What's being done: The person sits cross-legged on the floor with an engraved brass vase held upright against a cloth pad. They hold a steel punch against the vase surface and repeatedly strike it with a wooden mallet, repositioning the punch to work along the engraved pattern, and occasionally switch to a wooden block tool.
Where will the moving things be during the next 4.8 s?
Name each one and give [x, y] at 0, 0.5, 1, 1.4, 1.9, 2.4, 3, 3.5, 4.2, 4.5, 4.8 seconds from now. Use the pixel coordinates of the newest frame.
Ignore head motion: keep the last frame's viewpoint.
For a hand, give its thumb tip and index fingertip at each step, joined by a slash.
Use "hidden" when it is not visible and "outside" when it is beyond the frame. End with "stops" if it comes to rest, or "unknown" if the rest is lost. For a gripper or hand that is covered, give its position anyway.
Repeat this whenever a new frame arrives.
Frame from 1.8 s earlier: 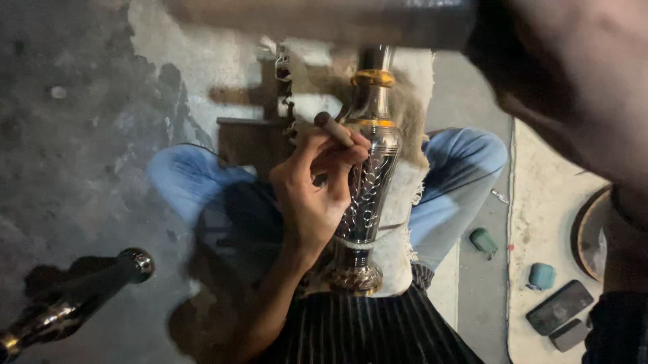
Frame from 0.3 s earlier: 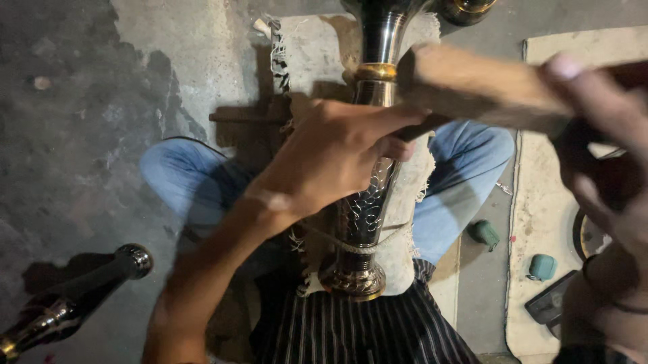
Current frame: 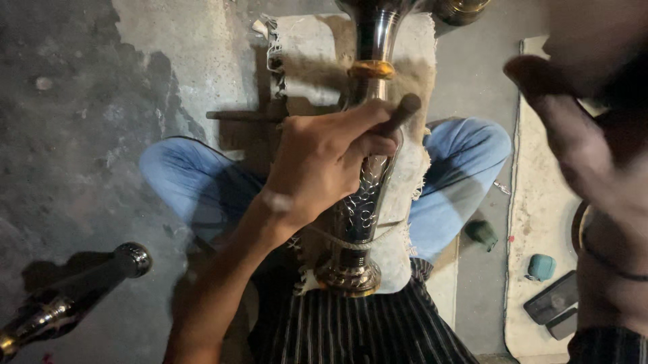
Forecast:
steel engraving punch: [393, 119] [383, 115] [366, 122] [382, 125] [429, 135] [322, 48] [341, 59] [343, 129] [359, 125] [366, 123] [375, 131]
wooden mallet stick: [602, 56] [493, 54] [541, 35] [466, 87] [527, 129] [454, 115] [541, 168] [528, 51] [385, 99] [406, 38] [449, 88]
left hand: [390, 133]/[398, 115] [371, 129]/[381, 109] [377, 131]/[376, 116] [385, 131]/[385, 117] [390, 129]/[440, 121] [352, 72]/[343, 45] [384, 92]/[371, 84] [364, 139]/[356, 136] [372, 141]/[372, 123] [378, 137]/[378, 124] [379, 146]/[375, 134]
right hand: [545, 119]/[511, 39] [461, 104]/[416, 31] [517, 113]/[529, 27] [504, 117]/[498, 47] [532, 170]/[560, 128] [399, 165]/[431, 131] [447, 165]/[488, 144] [486, 76]/[552, 17] [463, 72]/[404, 18] [469, 74]/outside [497, 120]/[474, 28]

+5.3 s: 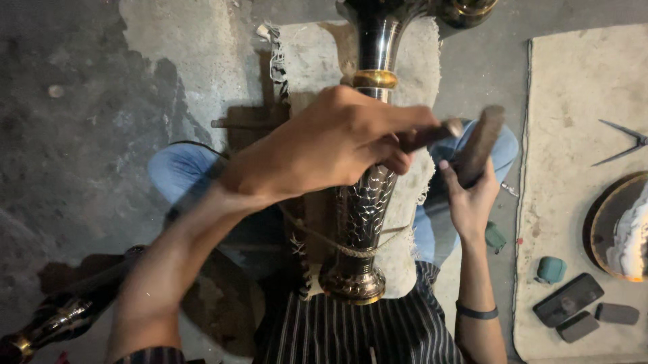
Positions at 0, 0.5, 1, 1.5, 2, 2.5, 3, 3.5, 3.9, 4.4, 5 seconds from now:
steel engraving punch: [420, 139] [451, 174] [444, 164] [404, 129] [370, 133] [343, 152] [383, 144] [422, 136] [451, 176] [454, 189] [443, 188]
wooden mallet stick: [478, 147] [574, 144] [548, 173] [613, 83] [403, 85] [319, 116] [389, 130] [479, 151] [516, 171] [556, 213] [583, 206]
left hand: [410, 164]/[443, 133] [402, 144]/[480, 152] [406, 138]/[480, 144] [400, 140]/[419, 121] [365, 145]/[372, 135] [356, 154]/[350, 150] [320, 156]/[296, 136] [406, 160]/[430, 141] [413, 165]/[460, 168] [414, 176]/[485, 177] [406, 169]/[473, 174]
right hand: [443, 155]/[460, 146] [514, 157]/[553, 143] [516, 151]/[565, 135] [559, 117]/[576, 101] [474, 73]/[428, 23] [380, 99]/[362, 47] [455, 124]/[434, 62] [440, 156]/[459, 151] [471, 179]/[487, 169] [481, 191]/[513, 183] [499, 177]/[532, 175]

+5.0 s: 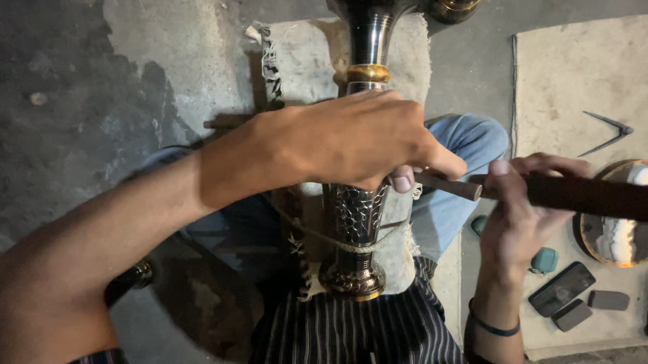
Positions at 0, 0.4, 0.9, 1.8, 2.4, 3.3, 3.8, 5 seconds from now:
steel engraving punch: [437, 183] [433, 179] [433, 162] [384, 136] [398, 136] [419, 138] [429, 143] [425, 169]
wooden mallet stick: [572, 195] [530, 190] [538, 154] [479, 50] [391, 94] [526, 107] [528, 130] [585, 179]
left hand: [399, 165]/[466, 168] [399, 166]/[464, 165] [397, 142]/[431, 150] [373, 152]/[390, 125] [349, 170]/[355, 164] [415, 154]/[424, 129] [406, 149]/[422, 137] [400, 162]/[438, 159]
right hand: [491, 171]/[523, 167] [497, 171]/[531, 171] [538, 150]/[576, 126] [511, 82]/[496, 58] [464, 60]/[456, 24] [517, 125]/[552, 96] [534, 147]/[575, 123] [508, 175]/[592, 140]

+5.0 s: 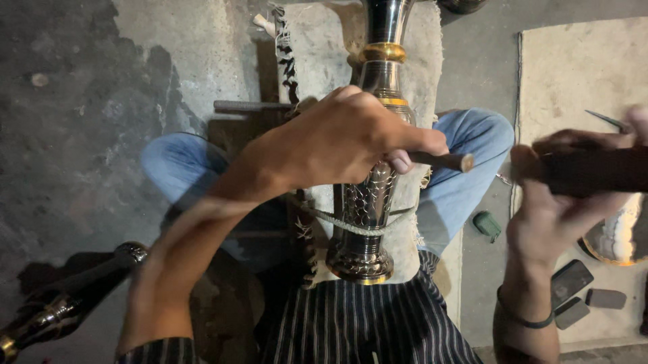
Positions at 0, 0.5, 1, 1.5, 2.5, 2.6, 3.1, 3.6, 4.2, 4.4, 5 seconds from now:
steel engraving punch: [432, 159] [408, 131] [364, 134] [339, 158] [387, 117] [386, 113] [394, 130] [383, 132] [391, 125] [401, 131] [427, 154]
wooden mallet stick: [592, 170] [589, 69] [413, 41] [354, 92] [527, 76] [504, 70] [395, 72] [411, 85] [566, 27] [625, 61] [503, 134]
left hand: [407, 152]/[446, 149] [394, 138]/[415, 117] [364, 145]/[373, 138] [354, 161]/[351, 166] [382, 130]/[397, 113] [377, 126]/[397, 113] [380, 142]/[394, 130] [375, 142]/[390, 128] [380, 140]/[397, 112] [388, 145]/[409, 118] [403, 140]/[439, 131]
right hand: [515, 167]/[600, 131] [515, 110]/[558, 37] [485, 57]/outside [434, 24]/[366, 20] [476, 108]/[507, 99] [521, 94]/[557, 65] [493, 73]/[434, 12] [465, 73]/outside [502, 100]/[498, 18] [551, 72]/[566, 52] [503, 147]/[538, 96]

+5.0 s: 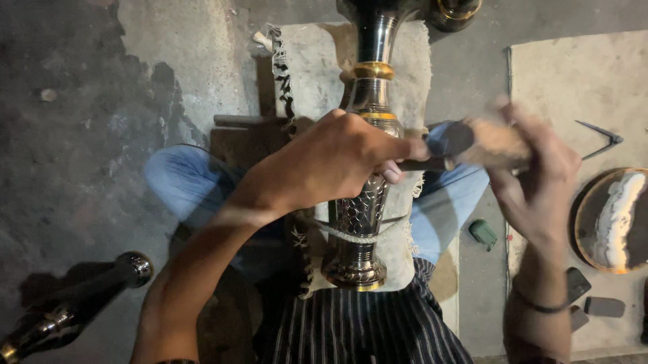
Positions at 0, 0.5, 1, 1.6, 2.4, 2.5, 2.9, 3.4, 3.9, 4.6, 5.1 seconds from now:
steel engraving punch: [420, 164] [275, 103] [340, 106] [439, 128] [436, 158] [436, 162] [438, 171] [435, 152] [414, 124] [352, 120] [353, 105]
wooden mallet stick: [493, 145] [436, 26] outside [529, 127] [520, 162] [491, 184] [499, 196] [547, 170] [565, 91] [315, 14] [507, 93]
engraved black and brass vase: [364, 187] [358, 155] [362, 158] [368, 186] stops
left hand: [396, 150]/[431, 143] [292, 119]/[284, 101] [352, 139]/[350, 116] [399, 132]/[466, 110] [408, 156]/[453, 154] [412, 164]/[483, 157] [401, 165]/[463, 168] [388, 136]/[450, 135] [383, 130]/[416, 125] [359, 136]/[360, 127] [363, 137]/[359, 127]
right hand: [495, 157]/[524, 108] outside outside [456, 147]/[525, 120] [446, 180]/[524, 159] [444, 184]/[515, 170] [442, 192]/[512, 186] [484, 190]/[565, 162] [506, 112]/[525, 92] [456, 57]/[396, 7] [465, 149]/[483, 108]

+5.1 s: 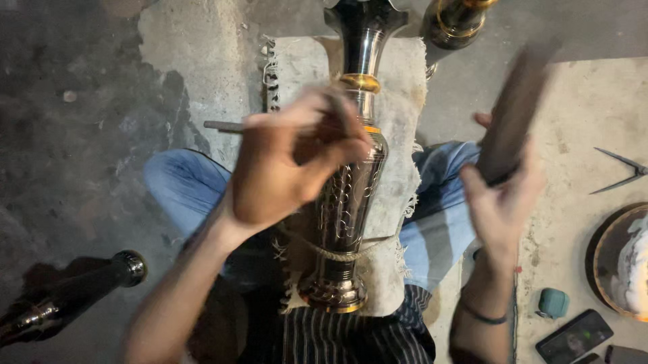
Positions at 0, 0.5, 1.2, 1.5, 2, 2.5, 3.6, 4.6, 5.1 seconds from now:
steel engraving punch: [346, 116] [426, 142] [433, 152] [434, 165] [417, 189] [417, 201] [399, 161] [367, 142] [350, 131]
wooden mallet stick: [514, 113] [511, 146] [541, 153] [531, 165] [503, 214] [512, 229] [470, 134] [376, 137] [493, 156]
left hand: [355, 150]/[352, 139] [398, 153]/[434, 131] [383, 137]/[441, 135] [394, 156]/[452, 148] [373, 171]/[444, 177] [373, 171]/[449, 185] [381, 161]/[416, 151] [351, 167]/[347, 155] [366, 163]/[365, 149]
right hand: [469, 170]/[489, 127] [463, 179]/[479, 175] [494, 161]/[569, 106] [472, 179]/[561, 121] [445, 211]/[523, 183] [448, 223]/[503, 205] [490, 158]/[513, 93] [465, 111]/[387, 84] [453, 184]/[479, 157]

